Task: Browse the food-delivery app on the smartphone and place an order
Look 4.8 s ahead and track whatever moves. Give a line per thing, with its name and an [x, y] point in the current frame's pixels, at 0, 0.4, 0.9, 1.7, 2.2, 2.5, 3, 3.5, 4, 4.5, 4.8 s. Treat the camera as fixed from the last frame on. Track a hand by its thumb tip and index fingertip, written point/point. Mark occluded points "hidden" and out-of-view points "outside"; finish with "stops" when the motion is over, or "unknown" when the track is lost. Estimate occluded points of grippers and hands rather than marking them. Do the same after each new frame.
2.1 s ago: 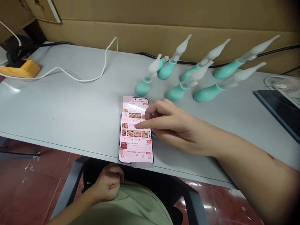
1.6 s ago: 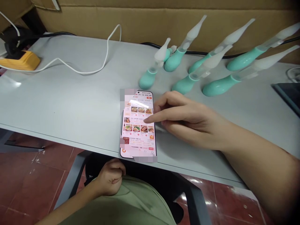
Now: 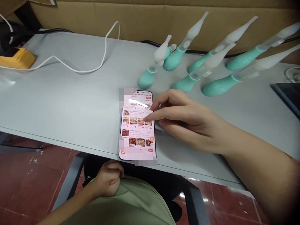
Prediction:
right hand: [163, 119]/[144, 123] [161, 121]/[141, 124] [161, 127]/[140, 128] [162, 122]/[140, 121] [161, 125]/[142, 126] [161, 123]/[140, 120] [162, 123]/[142, 122] [162, 123]/[142, 122] [162, 123]/[142, 119] stops

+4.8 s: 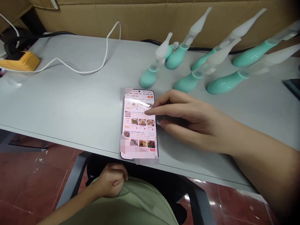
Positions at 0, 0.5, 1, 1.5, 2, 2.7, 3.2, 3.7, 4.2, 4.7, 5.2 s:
right hand: [164, 120]/[144, 117] [164, 121]/[144, 122] [164, 122]/[143, 121] [165, 123]/[143, 121] [166, 124]/[144, 121] [164, 122]/[143, 119] [167, 125]/[145, 124] [166, 124]/[145, 122] [167, 123]/[145, 120] [166, 121]/[144, 118] [167, 121]/[145, 117]

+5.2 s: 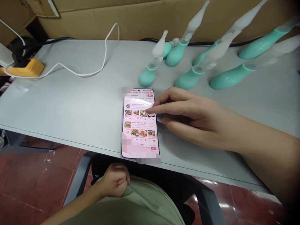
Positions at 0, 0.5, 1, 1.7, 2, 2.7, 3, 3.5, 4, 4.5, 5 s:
left hand: [122, 179]/[117, 184] [122, 179]/[117, 182] [122, 179]/[117, 182] [122, 179]/[117, 182] [123, 179]/[117, 182] [122, 178]/[117, 182] [122, 178]/[116, 182] [126, 176]/[117, 182] [124, 175]/[117, 181] [125, 174]/[119, 182] [127, 173]/[119, 182]

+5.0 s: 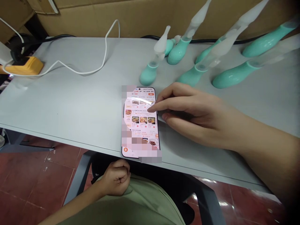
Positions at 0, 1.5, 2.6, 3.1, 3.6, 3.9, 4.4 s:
right hand: [166, 114]/[148, 112] [162, 122]/[138, 123] [167, 126]/[147, 131] [165, 121]/[143, 122] [167, 126]/[146, 130] [167, 125]/[144, 126] [164, 118]/[142, 117]

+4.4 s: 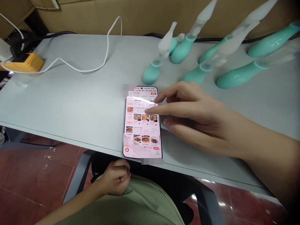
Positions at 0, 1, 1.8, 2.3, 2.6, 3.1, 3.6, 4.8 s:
left hand: [127, 172]/[119, 180] [126, 170]/[118, 180] [122, 172]/[118, 180] [121, 172]/[118, 179] [122, 171]/[118, 179] [128, 169]/[121, 179] [128, 170]/[129, 176] [124, 171]/[135, 180]

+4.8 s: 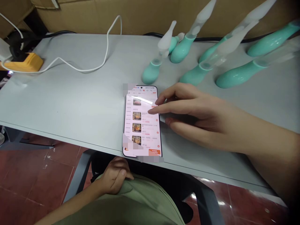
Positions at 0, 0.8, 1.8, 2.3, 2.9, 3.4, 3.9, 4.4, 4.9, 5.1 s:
left hand: [124, 170]/[135, 179] [134, 172]/[130, 178] [127, 171]/[135, 181] [132, 170]/[122, 181] [132, 171]/[130, 179] stops

